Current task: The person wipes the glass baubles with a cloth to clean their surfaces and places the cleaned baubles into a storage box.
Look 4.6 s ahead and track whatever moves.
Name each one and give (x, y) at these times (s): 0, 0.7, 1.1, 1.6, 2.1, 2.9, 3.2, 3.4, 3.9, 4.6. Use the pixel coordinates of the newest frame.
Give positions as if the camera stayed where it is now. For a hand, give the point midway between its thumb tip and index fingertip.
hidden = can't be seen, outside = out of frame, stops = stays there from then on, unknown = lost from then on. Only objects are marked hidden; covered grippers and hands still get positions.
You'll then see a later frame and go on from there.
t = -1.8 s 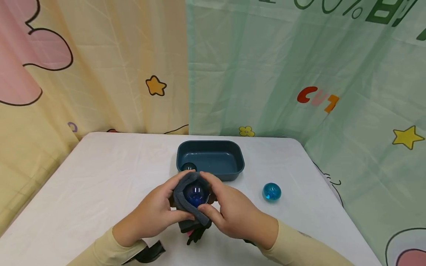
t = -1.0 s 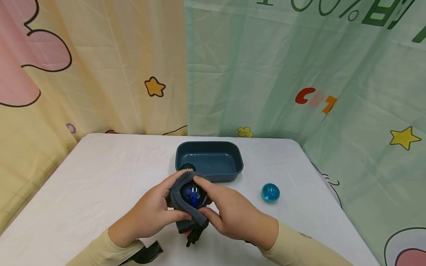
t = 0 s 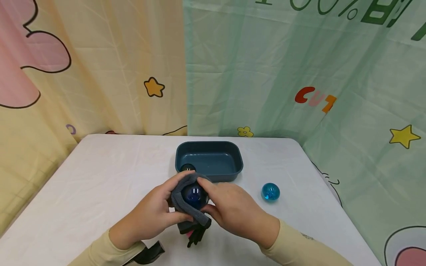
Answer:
dark blue glass ball: (195, 196) (196, 197) (199, 199) (200, 199) (197, 199) (196, 200) stops
gray cloth: (180, 202) (181, 203) (183, 205) (184, 206) (181, 205) (182, 205) (185, 210) stops

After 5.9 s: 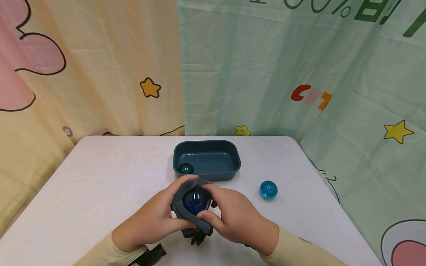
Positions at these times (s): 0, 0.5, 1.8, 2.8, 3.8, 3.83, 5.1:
left hand: (197, 199) (200, 204) (197, 201) (201, 207) (202, 208) (201, 207) (198, 204)
right hand: (196, 204) (197, 206) (197, 204) (199, 209) (201, 213) (201, 212) (198, 206)

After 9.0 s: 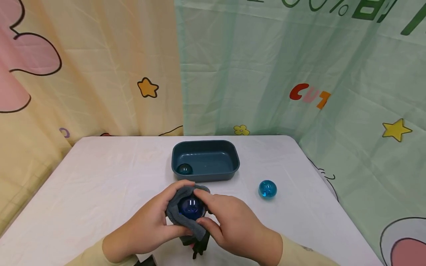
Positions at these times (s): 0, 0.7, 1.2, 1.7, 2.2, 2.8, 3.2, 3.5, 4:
right hand: (194, 207) (194, 211) (195, 212) (193, 209) (196, 215) (197, 212) (195, 209) stops

